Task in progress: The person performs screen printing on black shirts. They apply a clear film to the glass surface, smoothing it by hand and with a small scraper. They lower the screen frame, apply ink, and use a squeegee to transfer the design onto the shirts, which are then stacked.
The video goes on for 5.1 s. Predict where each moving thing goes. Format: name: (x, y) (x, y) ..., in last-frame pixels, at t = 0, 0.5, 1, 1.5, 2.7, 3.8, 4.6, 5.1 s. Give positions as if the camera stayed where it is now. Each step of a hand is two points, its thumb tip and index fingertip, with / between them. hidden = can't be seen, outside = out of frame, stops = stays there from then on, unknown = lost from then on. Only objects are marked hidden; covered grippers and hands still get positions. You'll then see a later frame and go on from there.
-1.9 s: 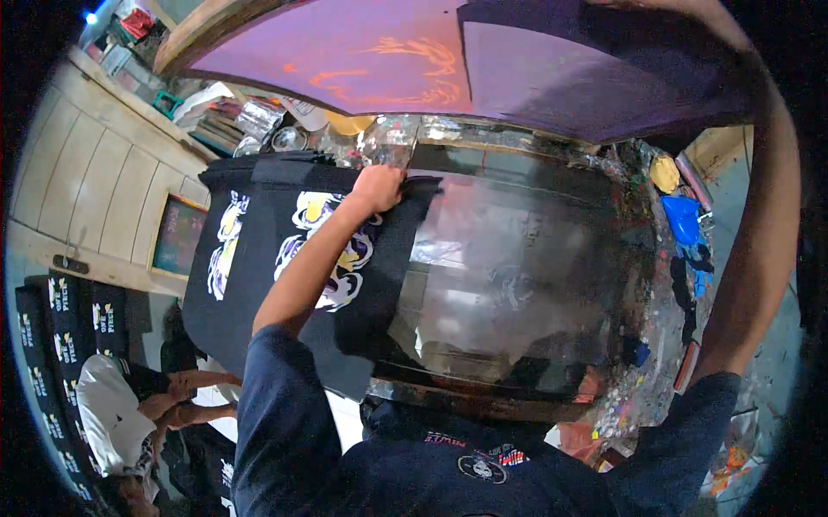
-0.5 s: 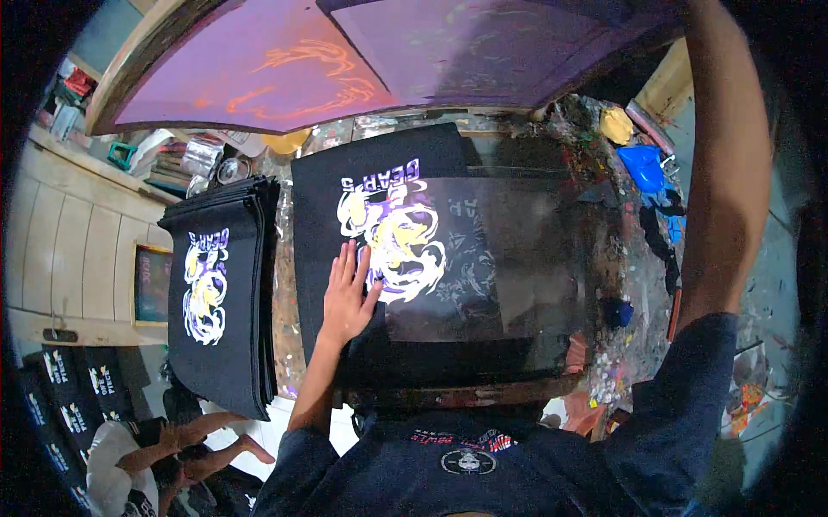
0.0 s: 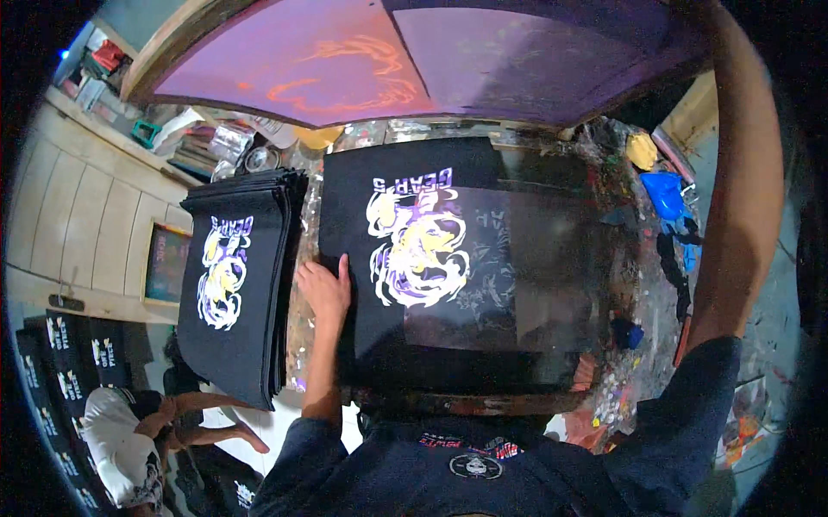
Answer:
wooden screen printing frame with purple mesh: (408, 54) (402, 51) (419, 49) (453, 33) (437, 27) (423, 29) (409, 47) (410, 53)
black shirt panel with Gear 5 print: (417, 261) (463, 273) (475, 279) (475, 279) (476, 282) (473, 302) (477, 299) hidden
left hand: (343, 257)/(312, 264) (382, 251)/(374, 260) (390, 246)/(372, 238) (425, 173)/(418, 177) (424, 177)/(416, 181) (419, 193)/(413, 195) (399, 351)/(391, 280) unknown

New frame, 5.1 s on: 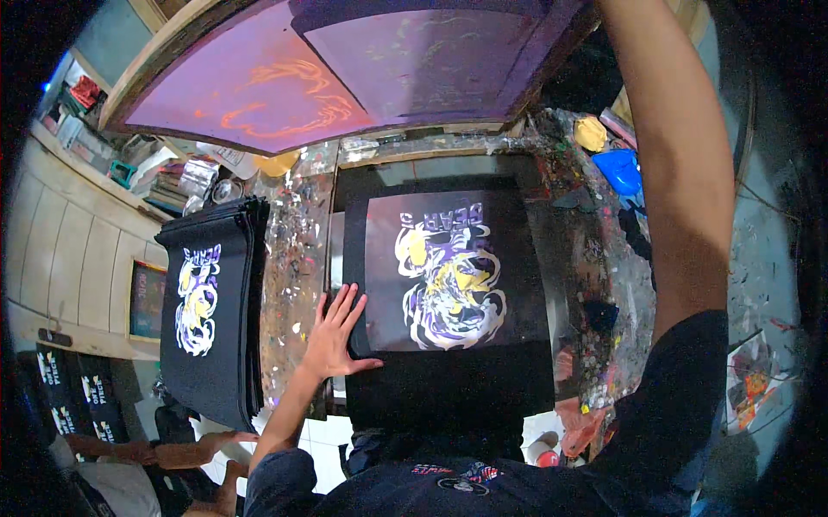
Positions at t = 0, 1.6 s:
wooden screen printing frame with purple mesh: (330, 67) (340, 81)

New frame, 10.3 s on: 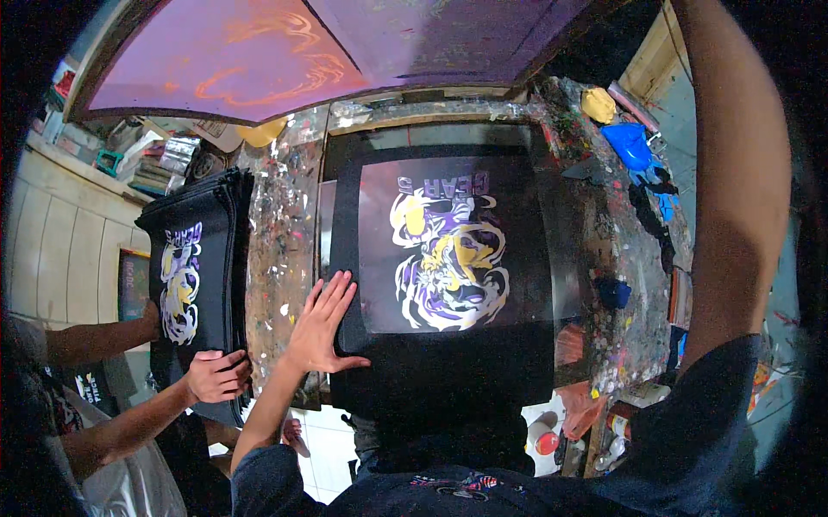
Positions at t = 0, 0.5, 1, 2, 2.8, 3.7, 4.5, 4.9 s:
wooden screen printing frame with purple mesh: hidden hidden hidden (371, 249) (386, 251) stops
black shirt panel with Gear 5 print: (450, 282) (452, 281) (448, 279) (428, 411) stops
dark ink-stained squeegee: hidden hidden hidden (449, 324) (449, 302) (431, 132) (446, 339) (454, 354)
left hand: (369, 362)/(354, 282) (368, 362)/(354, 281) (369, 360)/(355, 282) (380, 373)/(324, 302) (396, 375)/(363, 348) stops

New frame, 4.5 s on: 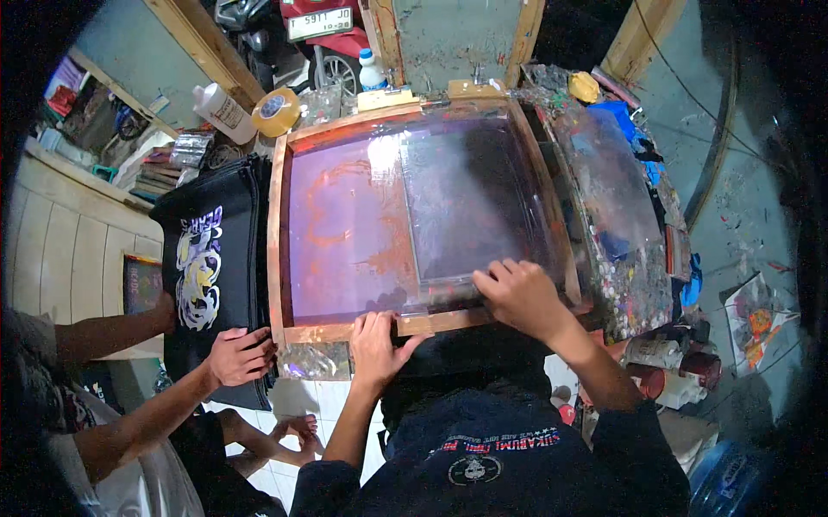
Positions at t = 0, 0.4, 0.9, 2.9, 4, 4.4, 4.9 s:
wooden screen printing frame with purple mesh: (411, 220) (410, 217) (371, 145) (464, 29) (463, 16) stops
black shirt panel with Gear 5 print: (201, 284) (201, 284) (201, 284) (522, 211) hidden hidden hidden
dark ink-stained squeegee: (472, 292) (482, 302) (470, 89) outside hidden hidden hidden
left hand: (424, 335)/(394, 316) (427, 335)/(393, 315) (437, 237)/(393, 201) (603, 206)/(595, 195) unknown
right hand: (489, 290)/(478, 276) (483, 322)/(483, 297) (491, 164)/(495, 50) (579, 1)/outside outside outside outside

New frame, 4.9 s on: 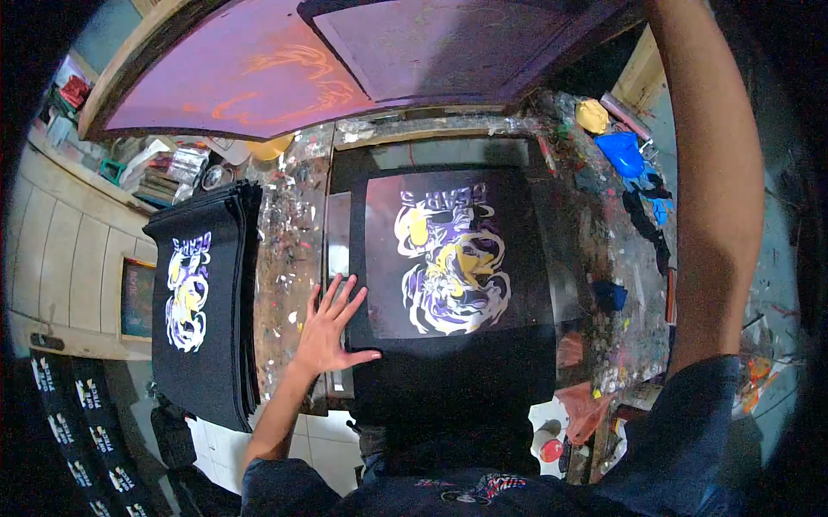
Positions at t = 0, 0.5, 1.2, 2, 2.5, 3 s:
wooden screen printing frame with purple mesh: (334, 58) (334, 58) (332, 56) (309, 69) (282, 77) (234, 94)
black shirt panel with Gear 5 print: hidden (455, 286) (454, 287) (443, 288) (434, 290) (420, 292)
right hand: outside outside outside outside outside (246, 17)/outside

